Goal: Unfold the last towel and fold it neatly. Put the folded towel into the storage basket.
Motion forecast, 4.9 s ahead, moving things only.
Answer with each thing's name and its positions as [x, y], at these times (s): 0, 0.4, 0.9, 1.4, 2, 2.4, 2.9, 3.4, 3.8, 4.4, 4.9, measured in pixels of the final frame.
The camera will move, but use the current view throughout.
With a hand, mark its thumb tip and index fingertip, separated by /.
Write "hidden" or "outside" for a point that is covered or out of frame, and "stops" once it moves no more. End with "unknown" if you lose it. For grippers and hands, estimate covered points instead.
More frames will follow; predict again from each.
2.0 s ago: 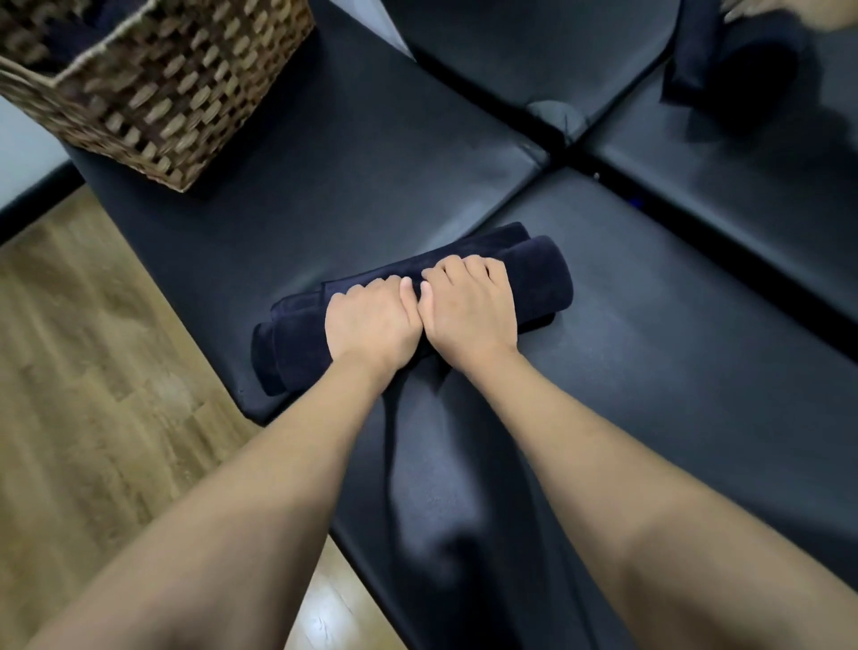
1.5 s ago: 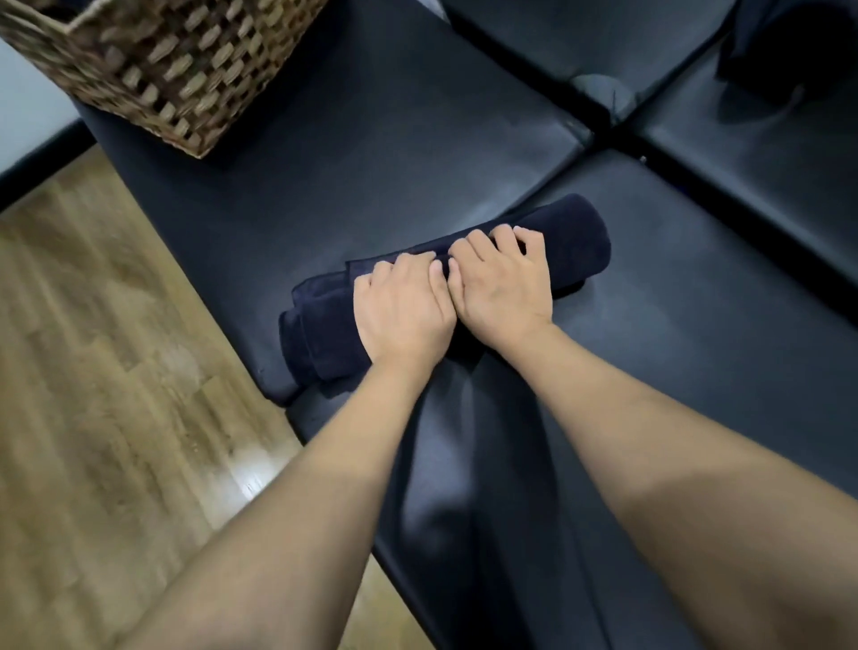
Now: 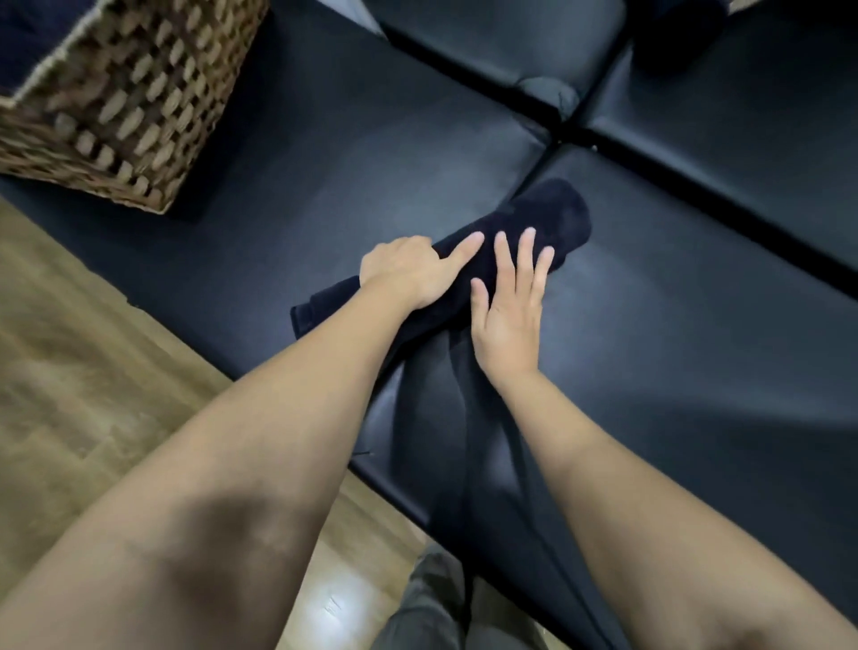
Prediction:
rolled dark navy towel: [445, 279] [460, 310] [440, 336] [385, 244] [214, 235] outside outside outside outside outside outside
left hand: [476, 236]/[427, 274] [475, 272]/[436, 309] [428, 270]/[392, 319] [340, 24]/[393, 165] unknown
right hand: [480, 281]/[503, 239] [473, 283]/[517, 281] [439, 252]/[476, 239] [340, 96]/[412, 29] unknown

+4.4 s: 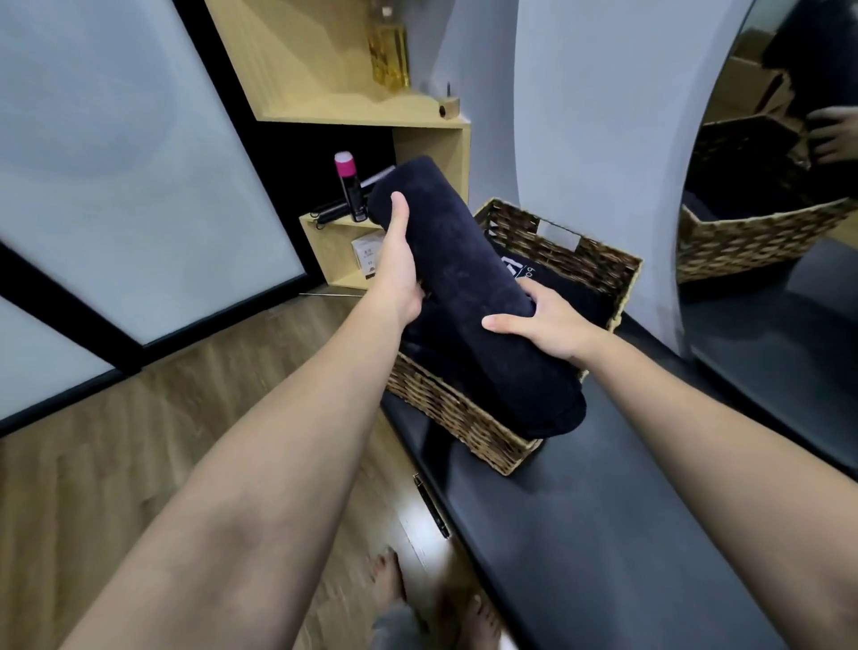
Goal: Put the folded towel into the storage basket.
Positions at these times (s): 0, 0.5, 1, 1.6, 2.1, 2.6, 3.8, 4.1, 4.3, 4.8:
rolled dark navy towel: [475, 295] [464, 310] [459, 344] [463, 357] [464, 376] [464, 379] [460, 385] [460, 384] [461, 386] [455, 390]
left hand: [409, 189]/[440, 220] [404, 218]/[410, 256] [404, 259]/[367, 270] [456, 291]/[427, 286] [455, 327]/[424, 327] [448, 328]/[421, 345] [454, 334]/[426, 350] [454, 326]/[431, 339] stops
right hand: [485, 322]/[493, 296] [475, 342]/[488, 317] [466, 365]/[467, 349] [470, 366]/[471, 357] [470, 372]/[475, 370] [473, 367]/[479, 368] [470, 361]/[494, 397] [465, 382]/[498, 393] [464, 383]/[502, 395] [467, 379]/[506, 403]

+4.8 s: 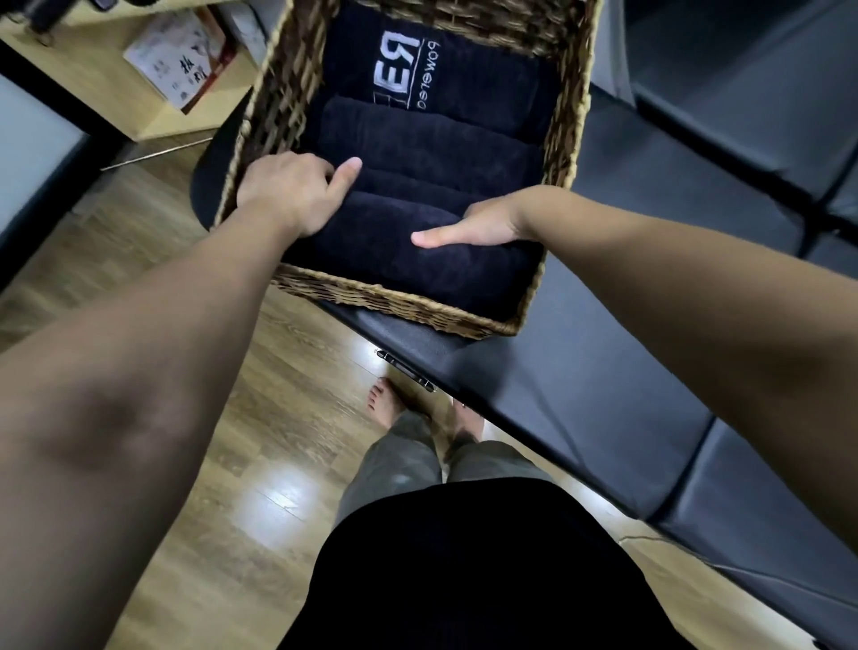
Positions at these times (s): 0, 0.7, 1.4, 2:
left hand: [358, 158]/[327, 183] [391, 228]/[346, 204] [394, 222]/[356, 188] [387, 214]/[359, 187]
right hand: [406, 234]/[453, 238] [407, 228]/[459, 221] [404, 247]/[438, 204] [412, 246]/[436, 206]

